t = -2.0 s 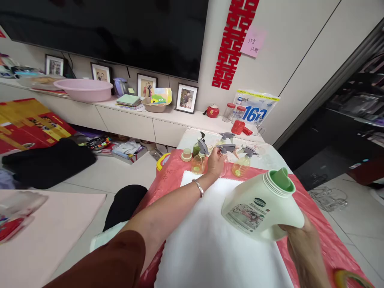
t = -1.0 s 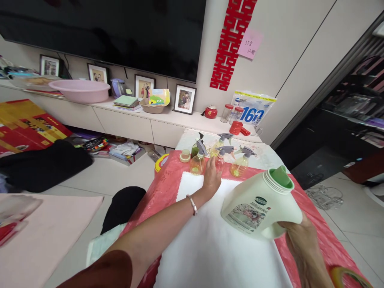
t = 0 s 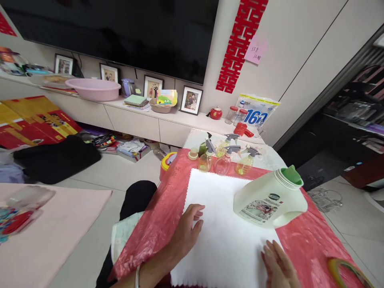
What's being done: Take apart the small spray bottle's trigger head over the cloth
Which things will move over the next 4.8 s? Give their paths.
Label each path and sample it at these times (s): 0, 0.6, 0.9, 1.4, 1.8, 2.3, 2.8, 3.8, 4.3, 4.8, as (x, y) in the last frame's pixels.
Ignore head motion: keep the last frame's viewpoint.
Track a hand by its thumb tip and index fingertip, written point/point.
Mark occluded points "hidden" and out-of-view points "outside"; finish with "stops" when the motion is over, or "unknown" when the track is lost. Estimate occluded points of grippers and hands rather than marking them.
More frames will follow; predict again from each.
small yellow spray bottle body: (205, 162) (205, 162) (205, 162) (205, 162) (205, 162) (205, 162) (205, 162) (205, 162) (205, 160) (208, 178)
grey and yellow trigger head: (210, 146) (210, 146) (210, 146) (210, 146) (210, 146) (210, 146) (210, 146) (210, 146) (210, 146) (212, 160)
left hand: (201, 222)/(206, 210) (196, 209)/(194, 204) (186, 207)/(196, 230) (197, 209)/(191, 239) (198, 208)/(193, 237) (197, 210)/(192, 237) (197, 211)/(192, 239) (199, 204)/(197, 228) (211, 159)/(206, 150) (215, 169)/(212, 167)
right hand: (264, 248)/(271, 244) (204, 230)/(196, 227) (241, 245)/(220, 255) (221, 221)/(220, 244) (219, 220)/(219, 245) (220, 219)/(218, 244) (220, 219)/(218, 244) (218, 220)/(215, 244) (223, 229)/(209, 235) (229, 224)/(219, 228)

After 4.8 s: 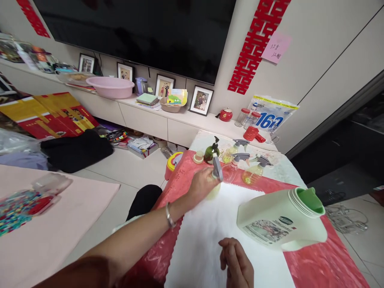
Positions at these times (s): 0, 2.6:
small yellow spray bottle body: (212, 186) (208, 221)
grey and yellow trigger head: (217, 169) (228, 209)
left hand: (220, 177)/(217, 175) (220, 236)/(213, 211)
right hand: (231, 244)/(220, 244) (223, 215)/(225, 202)

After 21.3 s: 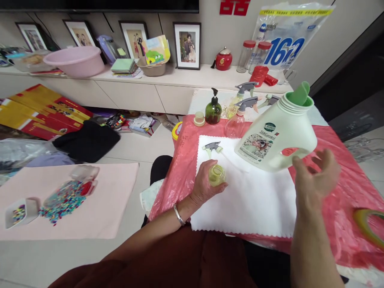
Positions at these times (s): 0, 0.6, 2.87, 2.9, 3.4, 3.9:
grey and yellow trigger head: (212, 147) (212, 147) (218, 174) (217, 174) (217, 172) (214, 171)
left hand: (229, 186)/(216, 162) (229, 189)/(217, 163) (233, 178)/(222, 180) (233, 179)/(223, 181) (226, 176)/(226, 173) (222, 181)/(220, 168)
right hand: (293, 157)/(316, 148) (217, 151)/(221, 148) (220, 174)/(212, 166) (220, 174)/(212, 166) (221, 174)/(211, 168) (222, 173)/(214, 170)

